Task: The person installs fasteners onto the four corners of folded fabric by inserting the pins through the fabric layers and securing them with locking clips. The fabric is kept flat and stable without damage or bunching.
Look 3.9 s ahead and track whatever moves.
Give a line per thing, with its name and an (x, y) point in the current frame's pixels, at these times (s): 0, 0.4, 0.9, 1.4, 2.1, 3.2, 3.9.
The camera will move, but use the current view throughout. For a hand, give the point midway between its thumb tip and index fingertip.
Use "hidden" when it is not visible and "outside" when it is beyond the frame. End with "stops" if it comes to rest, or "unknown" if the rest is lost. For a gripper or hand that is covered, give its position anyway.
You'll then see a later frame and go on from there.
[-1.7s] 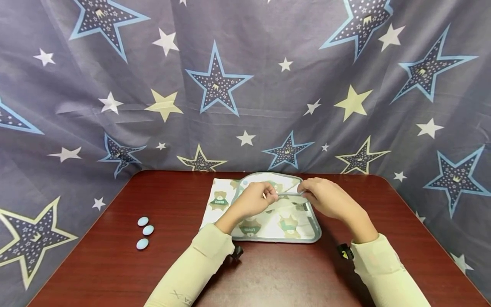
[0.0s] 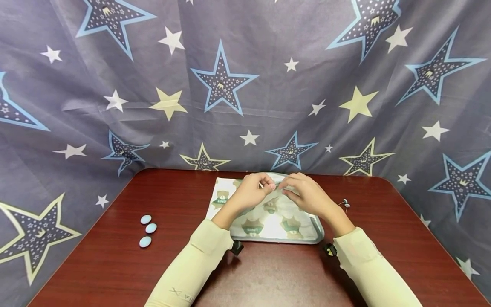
left hand: (268, 186) (268, 186) (267, 186) (268, 185) (264, 188) (184, 210) (147, 217)

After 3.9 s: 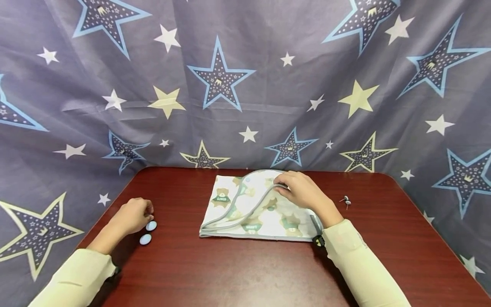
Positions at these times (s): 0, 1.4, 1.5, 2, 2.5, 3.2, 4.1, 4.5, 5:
light blue round locking clip: hidden (184, 186) (191, 184) (219, 173) (244, 172) (265, 176) (267, 177) stops
left hand: (147, 215) (181, 184) (187, 182) (214, 172) (239, 171) (259, 175) (261, 178) stops

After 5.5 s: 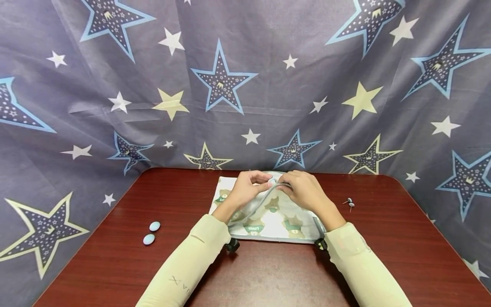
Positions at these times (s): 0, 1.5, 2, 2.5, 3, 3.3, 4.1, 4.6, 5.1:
left hand: (266, 181) (270, 189) (271, 187) (265, 180) (239, 173) (237, 178) (238, 179) (254, 195) (266, 220)
right hand: (272, 186) (275, 188) (275, 187) (284, 183) (307, 196) (322, 203) (340, 199) (335, 200) (333, 202)

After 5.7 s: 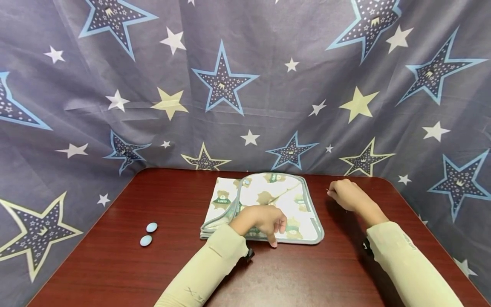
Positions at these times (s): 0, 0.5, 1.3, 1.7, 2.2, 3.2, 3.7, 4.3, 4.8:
small fastener pin: (328, 189) (316, 190) (310, 192) (307, 189) (298, 188) hidden hidden hidden hidden
left hand: (271, 237) (271, 232) (274, 219) (276, 217) (279, 214) (271, 191) stops
right hand: (321, 193) (311, 194) (303, 191) (300, 190) (294, 191) (280, 202) (277, 201) (277, 196) (275, 192)

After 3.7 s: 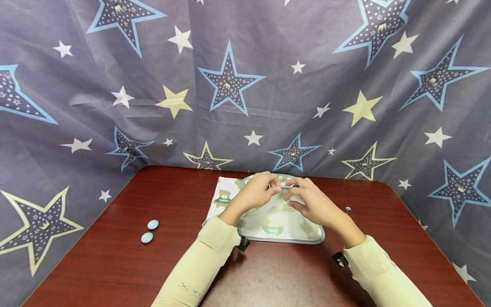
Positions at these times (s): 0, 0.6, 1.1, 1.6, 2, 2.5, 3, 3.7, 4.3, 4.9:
left hand: (273, 189) (273, 188) (274, 188) (273, 188) (272, 188) (272, 188) (272, 189) (271, 187) (231, 199) (186, 213)
right hand: (280, 202) (280, 197) (278, 193) (277, 192) (278, 187) (276, 185) (276, 188) stops

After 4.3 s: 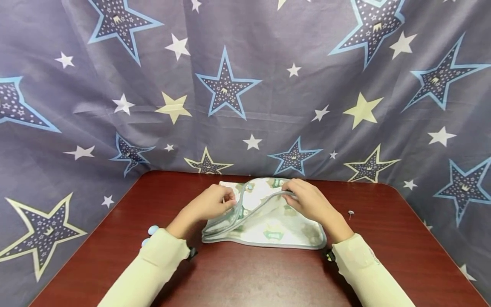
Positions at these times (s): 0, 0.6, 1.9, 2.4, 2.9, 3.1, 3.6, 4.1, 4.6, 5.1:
light blue round locking clip: (153, 229) hidden (159, 223) (170, 210) (191, 195) (201, 191) (225, 183) (250, 182) (269, 182) (276, 183)
left hand: (228, 203) (184, 217) (157, 225) (169, 210) (188, 197) (197, 192) (222, 185) (246, 182) (263, 180) (268, 181)

